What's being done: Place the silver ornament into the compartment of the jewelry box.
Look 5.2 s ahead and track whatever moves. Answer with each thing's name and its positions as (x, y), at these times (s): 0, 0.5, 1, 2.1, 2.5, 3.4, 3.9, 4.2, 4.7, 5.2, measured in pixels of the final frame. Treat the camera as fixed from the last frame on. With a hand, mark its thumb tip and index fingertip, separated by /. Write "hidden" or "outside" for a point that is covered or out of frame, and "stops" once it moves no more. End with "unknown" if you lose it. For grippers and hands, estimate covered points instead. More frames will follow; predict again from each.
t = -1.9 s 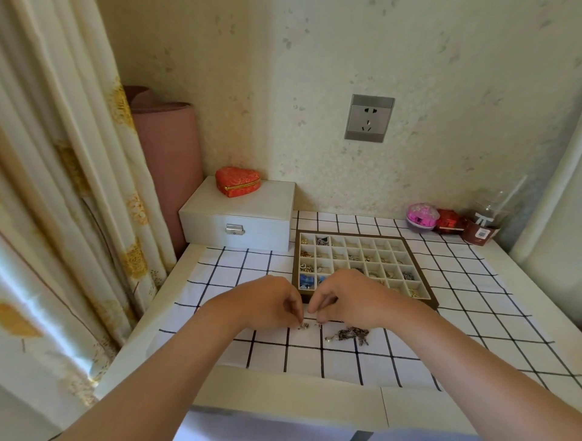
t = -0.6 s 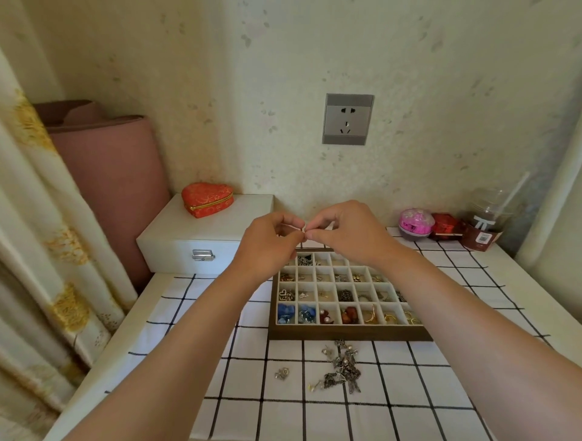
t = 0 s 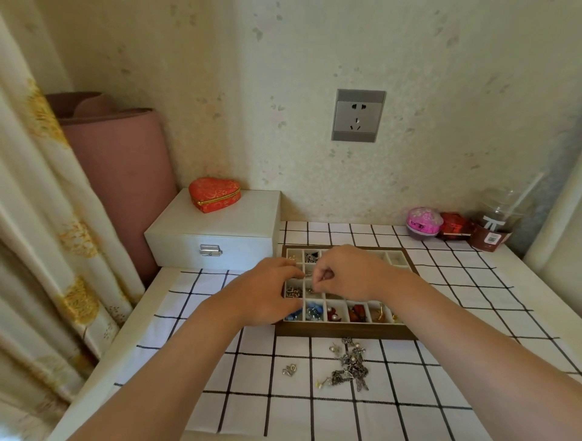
silver cluster ornament: (289, 369) (289, 369) (289, 369) (305, 324) (305, 284) (334, 246) (327, 258) hidden hidden hidden
left hand: (305, 299)/(306, 268) (303, 299)/(308, 267) (293, 355)/(299, 350) (298, 324)/(303, 329) (303, 286)/(307, 289) (311, 247)/(322, 240) (311, 270)/(320, 255) (304, 279)/(319, 276) (299, 296)/(311, 285) (310, 298)/(318, 288)
right hand: (311, 286)/(312, 291) (317, 276)/(312, 284) (301, 344)/(292, 341) (310, 322)/(296, 314) (309, 288)/(302, 284) (335, 239)/(332, 244) (336, 254)/(334, 266) (332, 250)/(323, 255) (324, 290)/(318, 299) (332, 281)/(317, 279)

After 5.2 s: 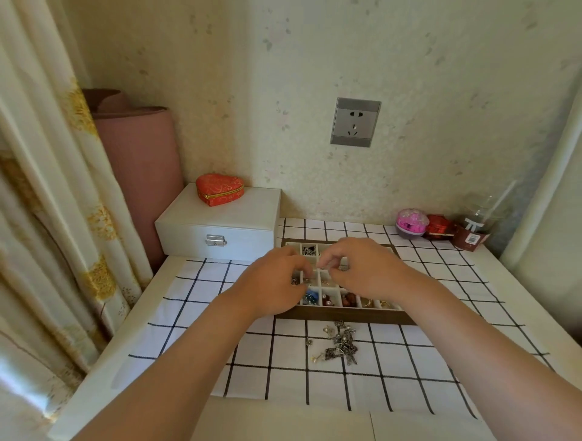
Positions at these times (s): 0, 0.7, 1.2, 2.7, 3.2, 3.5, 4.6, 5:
small round silver ornament: (328, 330) (319, 329) (330, 297) (336, 250) hidden hidden hidden hidden
small silver ornament: (339, 325) (339, 325) (339, 325) (339, 325) (339, 325) (339, 325) (332, 300) (332, 297)
left hand: (307, 284)/(315, 275) (308, 329)/(321, 329) (334, 298)/(338, 290) (327, 275)/(330, 240) (333, 267)/(335, 240) (333, 298)/(338, 291) (334, 311)/(341, 294) (334, 301)/(336, 294)
right hand: (328, 269)/(315, 266) (331, 327)/(323, 330) (331, 297)/(328, 295) (338, 244)/(335, 246) (340, 249)/(334, 250) (346, 294)/(337, 294) (336, 299)/(332, 299) (338, 301)/(333, 303)

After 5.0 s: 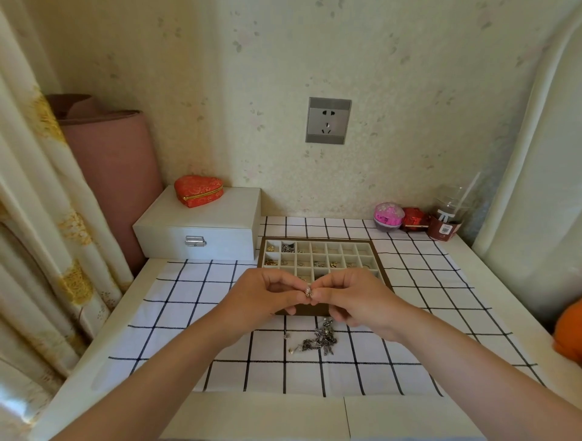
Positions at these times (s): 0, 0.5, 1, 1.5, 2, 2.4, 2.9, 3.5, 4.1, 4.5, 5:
small silver ornament: (308, 291) (304, 301) (299, 290) (297, 257) (306, 275) hidden hidden hidden hidden hidden hidden
pearl earring: (292, 351) (292, 351) (292, 351) (292, 351) (292, 351) (292, 351) (292, 351) (293, 342) (294, 333) (292, 312) (290, 254)
left hand: (307, 294)/(310, 287) (297, 298)/(300, 297) (300, 281)/(300, 291) (296, 247)/(301, 258) (291, 288)/(293, 268) (291, 291)/(292, 269) (284, 319)/(285, 317) (284, 349)/(283, 340) (290, 349)/(295, 342) (294, 337)/(297, 339) (290, 257)/(288, 251)
right hand: (312, 294)/(308, 296) (309, 310)/(308, 313) (298, 297)/(295, 287) (297, 255)/(297, 257) (306, 270)/(304, 275) (303, 272)/(302, 280) (291, 320)/(287, 321) (284, 343)/(281, 345) (292, 329)/(293, 332) (294, 308)/(288, 310) (291, 254)/(282, 248)

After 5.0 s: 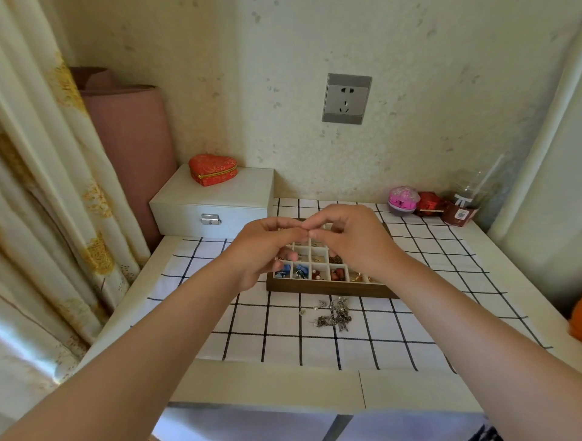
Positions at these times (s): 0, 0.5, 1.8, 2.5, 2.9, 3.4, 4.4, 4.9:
pearl earring: (307, 232) (310, 206) (317, 259) hidden hidden hidden hidden hidden
small silver stud: (302, 312) (302, 312) (302, 312) (302, 312) (307, 306) (316, 227) (340, 205) (343, 230)
left hand: (307, 235)/(305, 229) (311, 207)/(310, 202) (313, 272)/(306, 238) (305, 299)/(314, 296) (307, 305)/(311, 304) (318, 234)/(313, 229) (335, 218)/(333, 207) (340, 252)/(329, 219)
right hand: (309, 232)/(301, 225) (310, 199)/(309, 203) (319, 254)/(318, 258) (317, 298)/(309, 298) (311, 305)/(304, 302) (317, 224)/(313, 225) (340, 201)/(338, 204) (345, 225)/(344, 230)

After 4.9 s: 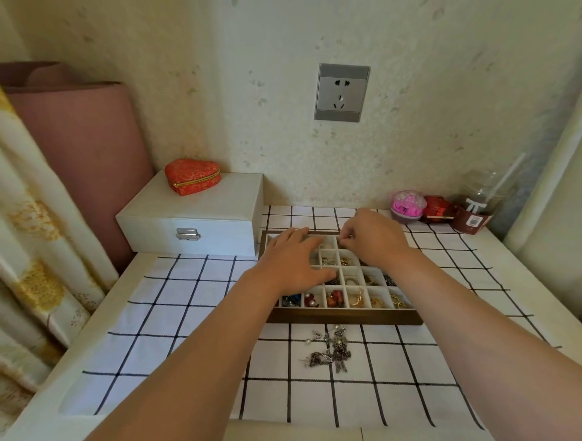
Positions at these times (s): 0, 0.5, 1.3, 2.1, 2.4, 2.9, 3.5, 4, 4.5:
tiny silver earring: (305, 362) (305, 362) (303, 351) (327, 211) (339, 200) (350, 233) (343, 234) hidden hidden
left hand: (337, 270)/(325, 230) (316, 283)/(318, 278) (306, 353)/(302, 349) (327, 207)/(324, 211) (343, 191)/(335, 198) (333, 225)/(342, 222) (342, 231)/(345, 229) (321, 239)/(329, 242) (320, 242)/(330, 236)
right hand: (343, 237)/(341, 243) (324, 270)/(319, 271) (300, 362)/(302, 356) (323, 212)/(324, 200) (337, 201)/(335, 197) (350, 232)/(350, 232) (346, 239)/(344, 244) (338, 229)/(334, 237) (334, 238)/(327, 243)

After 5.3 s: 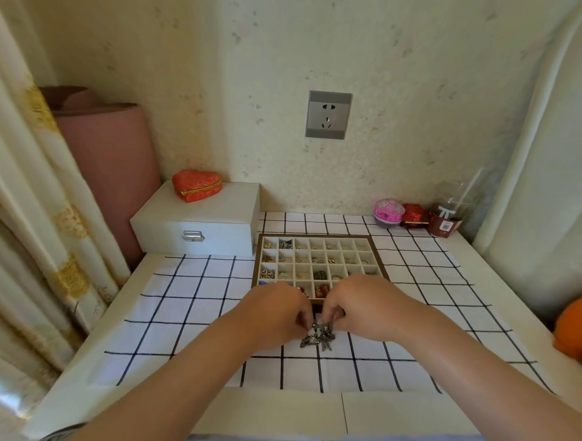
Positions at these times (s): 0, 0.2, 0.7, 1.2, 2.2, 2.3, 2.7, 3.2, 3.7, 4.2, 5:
small silver earring: hidden hidden hidden (326, 324) (315, 220) (311, 213) (313, 239) (315, 244) hidden hidden hidden
small silver ornament: hidden hidden hidden hidden (323, 316) (323, 316) (323, 316) (323, 316) (323, 316) (329, 310) (339, 298)
left hand: (309, 324)/(315, 326) (313, 327)/(321, 325) (315, 313)/(320, 311) (318, 332)/(323, 328) (310, 209)/(316, 214) (303, 213)/(310, 212) (313, 249)/(315, 235) (318, 248)/(317, 236) (316, 253)/(316, 236) (327, 316)/(328, 300) (337, 305)/(346, 286)
right hand: (331, 320)/(319, 319) (338, 319)/(329, 319) (330, 316)/(330, 319) (331, 324)/(330, 325) (319, 215)/(315, 214) (318, 214)/(315, 215) (314, 236)/(311, 238) (326, 241)/(312, 243) (334, 236)/(315, 234) (342, 302)/(326, 301) (345, 295)/(341, 301)

